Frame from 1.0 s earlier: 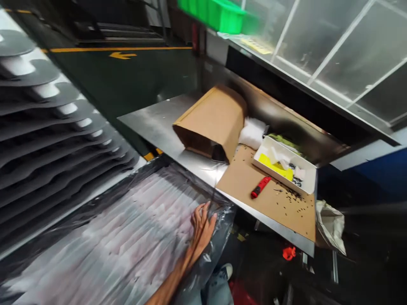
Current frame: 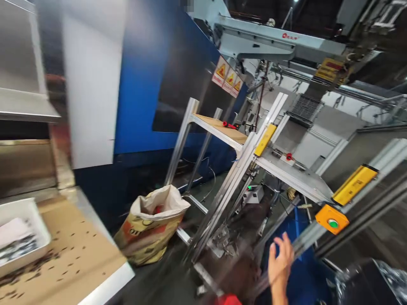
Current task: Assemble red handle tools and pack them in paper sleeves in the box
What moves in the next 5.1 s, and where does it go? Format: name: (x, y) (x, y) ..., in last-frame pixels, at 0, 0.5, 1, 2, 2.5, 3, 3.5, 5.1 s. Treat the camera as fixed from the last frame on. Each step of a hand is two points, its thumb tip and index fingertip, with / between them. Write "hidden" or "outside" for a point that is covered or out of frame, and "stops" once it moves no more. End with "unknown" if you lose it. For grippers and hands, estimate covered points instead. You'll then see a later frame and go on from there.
red handle with black grip: hidden hidden (90, 303) outside outside outside outside hidden
right hand: (276, 238)/(276, 237) (315, 230)/(314, 232) (245, 260)/(244, 255) outside outside outside outside outside

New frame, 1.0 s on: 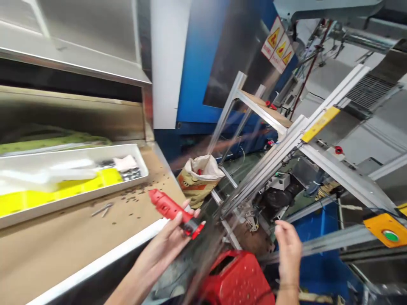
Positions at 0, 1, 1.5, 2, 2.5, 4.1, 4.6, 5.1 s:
red handle with black grip: (176, 213) (150, 232) (155, 227) (158, 231) (160, 220) outside (45, 256) (116, 231)
metal nail clipper: (102, 209) (102, 209) (102, 209) (102, 209) (102, 209) (102, 209) (125, 209) (146, 243)
left hand: (186, 212)/(190, 202) (146, 240)/(165, 215) unknown
right hand: (280, 227)/(278, 223) (169, 244)/(170, 241) (172, 236)/(173, 234) (175, 238)/(175, 238) (172, 242)/(177, 235) (110, 218)/(114, 215) (112, 215)/(117, 206) (138, 261)/(155, 235)

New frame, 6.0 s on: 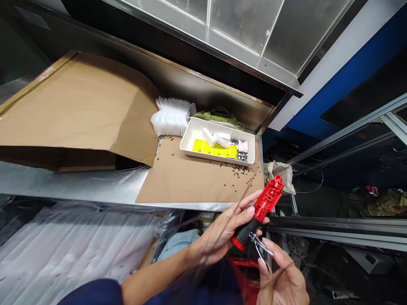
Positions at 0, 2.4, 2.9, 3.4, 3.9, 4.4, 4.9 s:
red handle with black grip: (258, 213) (259, 222) (259, 221) (260, 220) (261, 218) (260, 216) (259, 214)
metal nail clipper: (260, 247) (261, 258) (264, 256) (263, 255) (263, 253) (268, 250) (275, 254)
left hand: (260, 209)/(266, 191) (255, 213)/(266, 202) (258, 211)/(267, 201) (256, 210)/(267, 200) (259, 210)/(268, 199) (259, 207)/(268, 196) (260, 209)/(268, 194)
right hand: (261, 261)/(269, 258) (261, 273)/(269, 274) (260, 271)/(271, 272) (266, 271)/(272, 276) (262, 265)/(271, 266) (268, 272)/(278, 268) (271, 271)/(281, 270)

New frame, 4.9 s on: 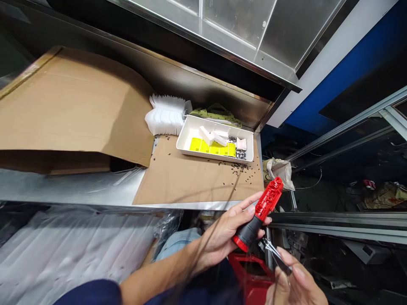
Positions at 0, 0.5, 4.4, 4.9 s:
red handle with black grip: (259, 214) (250, 198) hidden hidden
left hand: (259, 209)/(267, 193) (244, 196)/(253, 178) unknown
right hand: (271, 271)/(281, 270) (271, 264)/(282, 257) unknown

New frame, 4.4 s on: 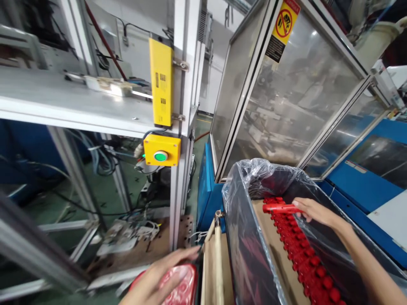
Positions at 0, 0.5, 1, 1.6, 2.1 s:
plain red handle shell: (281, 208) (202, 270) outside outside outside
left hand: (185, 270)/(195, 251) (198, 242)/(227, 251) (92, 294)/(137, 298) outside unknown
right hand: (292, 201)/(296, 214) (218, 236)/(222, 246) (107, 259)/(147, 265) outside/(15, 277) outside

